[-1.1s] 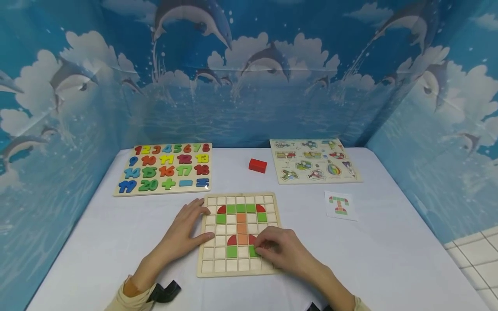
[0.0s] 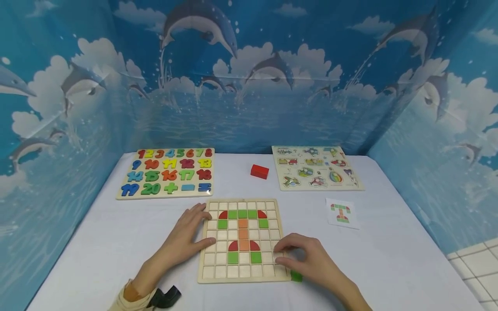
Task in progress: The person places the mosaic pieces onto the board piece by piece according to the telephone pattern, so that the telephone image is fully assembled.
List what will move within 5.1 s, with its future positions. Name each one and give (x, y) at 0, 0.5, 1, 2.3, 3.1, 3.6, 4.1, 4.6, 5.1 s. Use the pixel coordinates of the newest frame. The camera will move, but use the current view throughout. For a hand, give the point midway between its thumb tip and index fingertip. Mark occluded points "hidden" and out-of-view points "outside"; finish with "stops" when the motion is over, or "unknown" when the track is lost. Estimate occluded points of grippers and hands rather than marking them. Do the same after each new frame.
green square mosaic tile: (296, 276) (296, 276) (296, 269) (257, 247) (244, 258) stops
right hand: (284, 256) (297, 265) (302, 269) (264, 243) (250, 254) (241, 258) (242, 251) (253, 243) (269, 219)

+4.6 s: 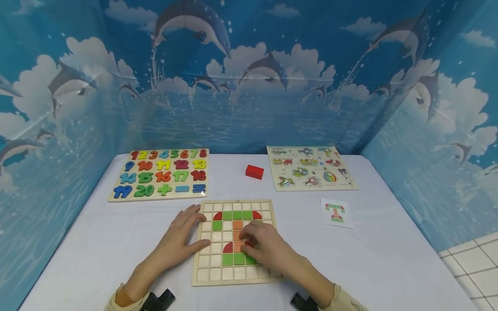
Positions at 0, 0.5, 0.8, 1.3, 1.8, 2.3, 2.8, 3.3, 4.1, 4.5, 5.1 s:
right hand: (248, 244) (264, 219) (264, 221) (259, 220) (251, 217) (248, 221) (247, 226) (245, 241) (245, 253) (242, 255) (229, 267)

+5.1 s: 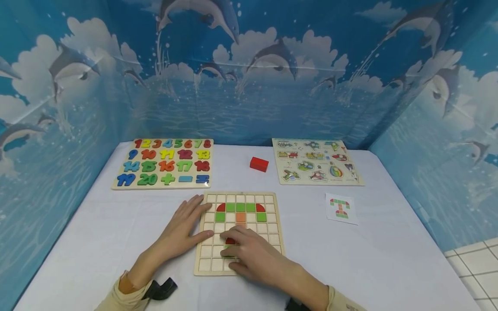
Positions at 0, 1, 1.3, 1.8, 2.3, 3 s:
right hand: (232, 261) (254, 249) (257, 238) (297, 218) (314, 204) (316, 208)

